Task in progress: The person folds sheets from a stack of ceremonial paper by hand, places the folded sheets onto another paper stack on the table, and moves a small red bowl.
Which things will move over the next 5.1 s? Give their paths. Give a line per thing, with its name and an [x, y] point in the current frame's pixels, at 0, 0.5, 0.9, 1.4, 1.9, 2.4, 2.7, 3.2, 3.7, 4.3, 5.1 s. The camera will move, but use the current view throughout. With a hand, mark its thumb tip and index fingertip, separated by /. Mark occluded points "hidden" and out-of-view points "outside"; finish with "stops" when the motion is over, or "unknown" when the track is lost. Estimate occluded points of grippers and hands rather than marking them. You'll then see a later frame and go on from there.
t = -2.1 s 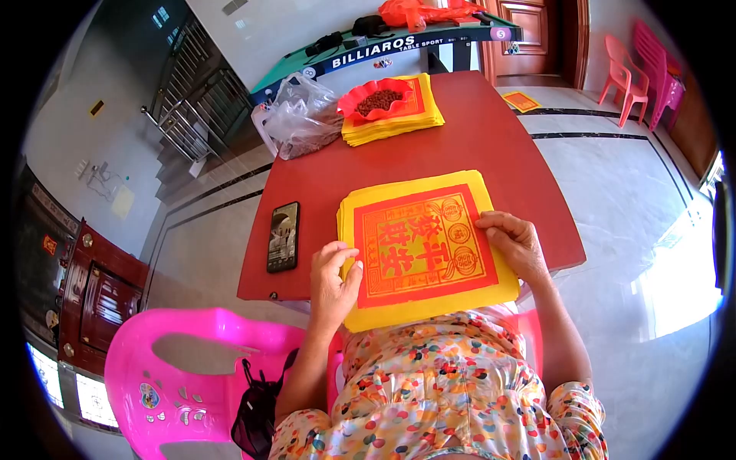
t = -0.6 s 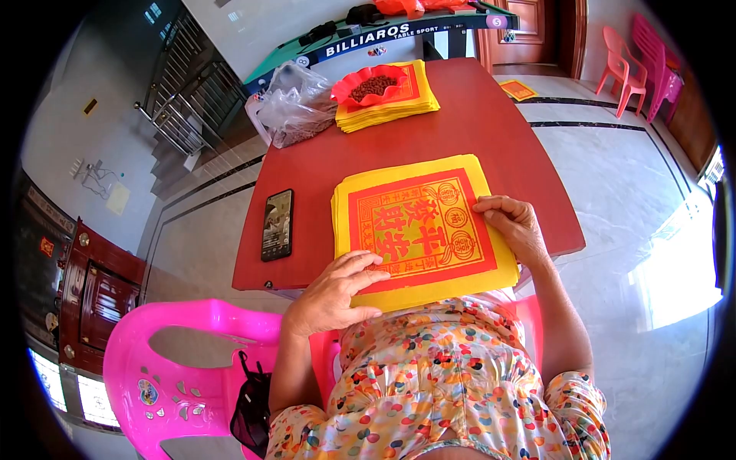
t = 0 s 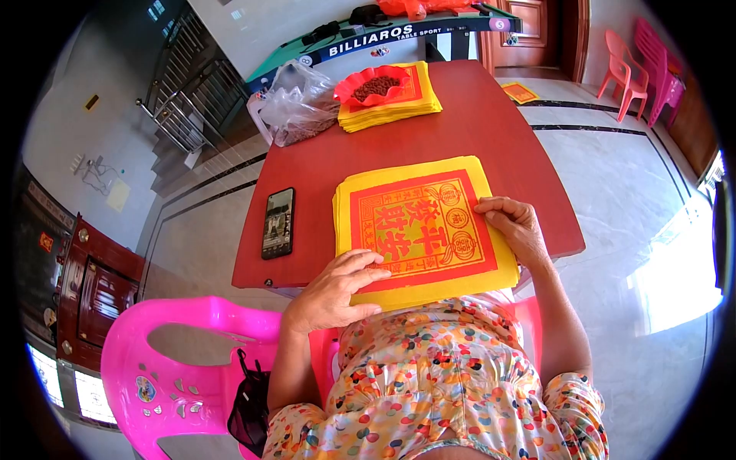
yellow ceremonial paper sheet with red print: [422, 231] [423, 228] [419, 225] [417, 212] [415, 211] [419, 194] [419, 195] [419, 194] [419, 195] [417, 191] [400, 176]
yellow ceremonial paper sheet with red print: hidden hidden [426, 264] [426, 264] [426, 264] [426, 264] [421, 251] [420, 251] [420, 248] [413, 231] [410, 210]
left hand: [377, 311]/[387, 274] [365, 292]/[368, 267] [345, 259]/[343, 257] [341, 244]/[339, 246] [341, 240]/[327, 215] [376, 299]/[381, 273] [373, 311]/[384, 275] [372, 306]/[382, 274] [360, 283]/[360, 263] [335, 246]/[335, 245] [332, 237]/[328, 231]
right hand: [487, 211]/[478, 211] [489, 210]/[479, 211] [507, 192]/[480, 205] [483, 219]/[476, 205] [485, 215]/[477, 211] [490, 205]/[480, 209] [490, 204]/[479, 209] [490, 206]/[479, 208] [490, 205]/[479, 206] [500, 196]/[483, 208] [487, 212]/[477, 209]

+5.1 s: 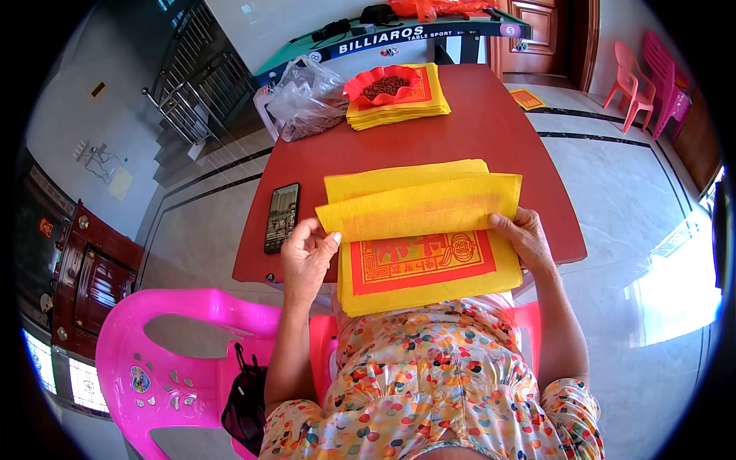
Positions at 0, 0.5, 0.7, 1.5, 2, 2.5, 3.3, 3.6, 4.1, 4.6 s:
yellow ceremonial paper sheet with red print: [408, 176] [408, 161] stops
left hand: [338, 234]/[335, 227] [380, 304]/[386, 276] [377, 315]/[390, 276] [379, 313]/[394, 273] stops

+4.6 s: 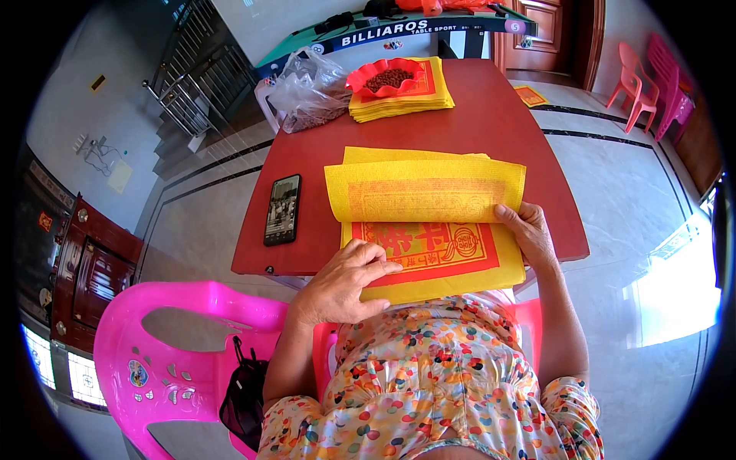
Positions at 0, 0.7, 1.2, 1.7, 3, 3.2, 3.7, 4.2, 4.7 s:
left hand: [380, 306]/[398, 267] [382, 306]/[398, 266] [382, 307]/[397, 267] [384, 305]/[397, 266] [388, 306]/[398, 268] [389, 307]/[398, 268] [386, 298]/[392, 275] [389, 286]/[384, 284] [380, 280]/[382, 275]

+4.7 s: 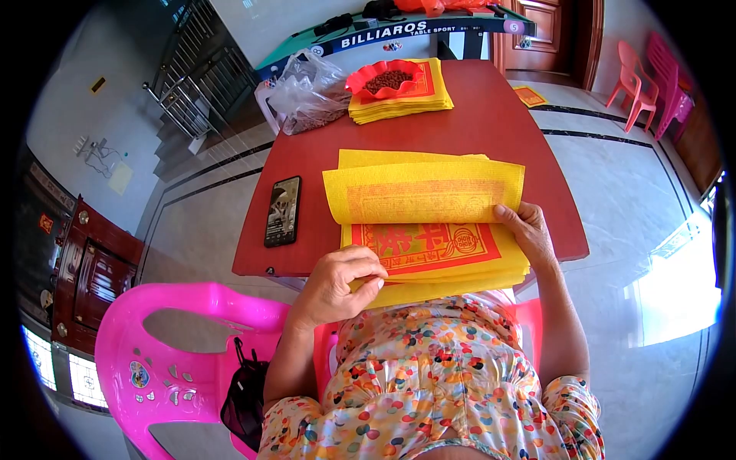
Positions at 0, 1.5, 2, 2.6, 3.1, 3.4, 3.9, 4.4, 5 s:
yellow ceremonial paper sheet with red print: [423, 193] [425, 156] hidden hidden hidden hidden hidden hidden hidden
yellow ceremonial paper sheet with red print: [429, 244] [424, 194] [423, 196] [422, 197] [422, 197] [422, 198] [419, 205] [410, 202] [407, 180]
yellow ceremonial paper sheet with red print: hidden [432, 248] [432, 248] [432, 248] [432, 248] [432, 248] [430, 244] [427, 221] [422, 206]
left hand: [379, 281]/[382, 276] [380, 268]/[376, 255] [394, 307]/[401, 278] [392, 306]/[401, 277] [391, 302]/[400, 276] [391, 293]/[394, 272] [360, 255]/[356, 251] [349, 238]/[343, 238] [273, 241]/[274, 227]
right hand: [498, 205]/[488, 208] [497, 207]/[486, 209] [497, 206]/[487, 209] [496, 206]/[487, 210] [497, 207]/[486, 209] [496, 206]/[486, 208] [499, 205]/[488, 209] [524, 196]/[494, 204] [495, 209]/[485, 206]

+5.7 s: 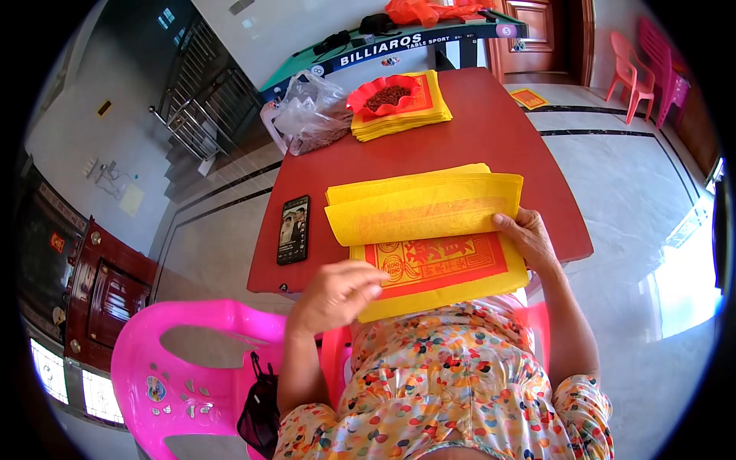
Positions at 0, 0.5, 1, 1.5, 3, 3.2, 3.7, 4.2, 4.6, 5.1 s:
yellow ceremonial paper sheet with red print: [425, 214] [424, 216] [424, 216] [424, 216] [426, 214] [426, 214] [426, 220] [427, 230] [419, 221] hidden
yellow ceremonial paper sheet with red print: [437, 260] [437, 260] [436, 259] [435, 258] [433, 243] [433, 243] [436, 254] [437, 246] [432, 237] [425, 222]
left hand: [378, 290]/[384, 280] [408, 319]/[414, 284] [405, 314]/[411, 285] [396, 295]/[395, 287] [366, 256]/[357, 261] [367, 258]/[357, 262] [372, 266]/[367, 268] [370, 261]/[363, 263] [366, 253]/[357, 258] [347, 247]/[339, 232]
right hand: [495, 215]/[486, 215] [495, 215]/[486, 217] [495, 215]/[486, 214] [496, 216]/[487, 215] [521, 198]/[496, 214] [520, 197]/[496, 214] [521, 199]/[495, 214] [530, 193]/[493, 209] [514, 215]/[490, 212] [498, 214]/[487, 214]

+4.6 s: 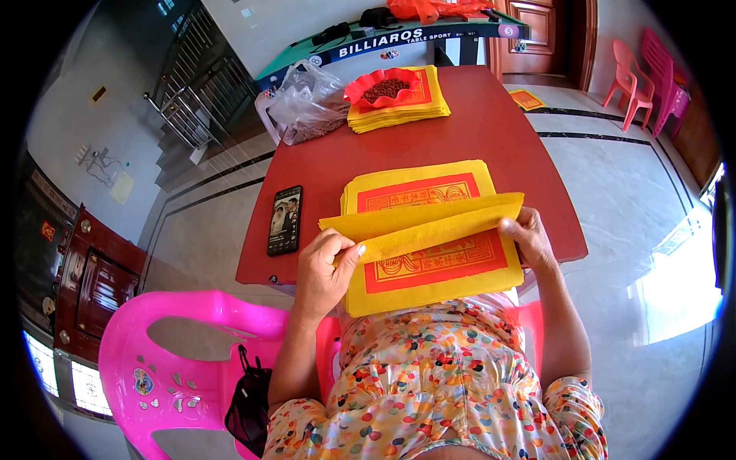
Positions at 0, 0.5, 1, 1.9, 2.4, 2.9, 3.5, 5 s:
yellow ceremonial paper sheet with red print: [429, 232] [423, 216] [423, 211] [422, 212] [422, 212] [421, 214] [419, 216] hidden
yellow ceremonial paper sheet with red print: [434, 263] [434, 263] [434, 263] [432, 257] [432, 255] [433, 254] [435, 252] [422, 214]
left hand: [360, 247]/[351, 251] [341, 240]/[334, 224] [394, 309]/[398, 287] [394, 312]/[400, 283] [388, 300]/[388, 286] [384, 283]/[381, 279] [383, 278]/[379, 275] [351, 249]/[349, 240]
right hand: [512, 213]/[486, 210] [496, 212]/[484, 211] [497, 208]/[485, 212] [496, 209]/[484, 213] [498, 209]/[484, 212] [495, 209]/[485, 213] [496, 210]/[485, 214] [494, 216]/[484, 218]

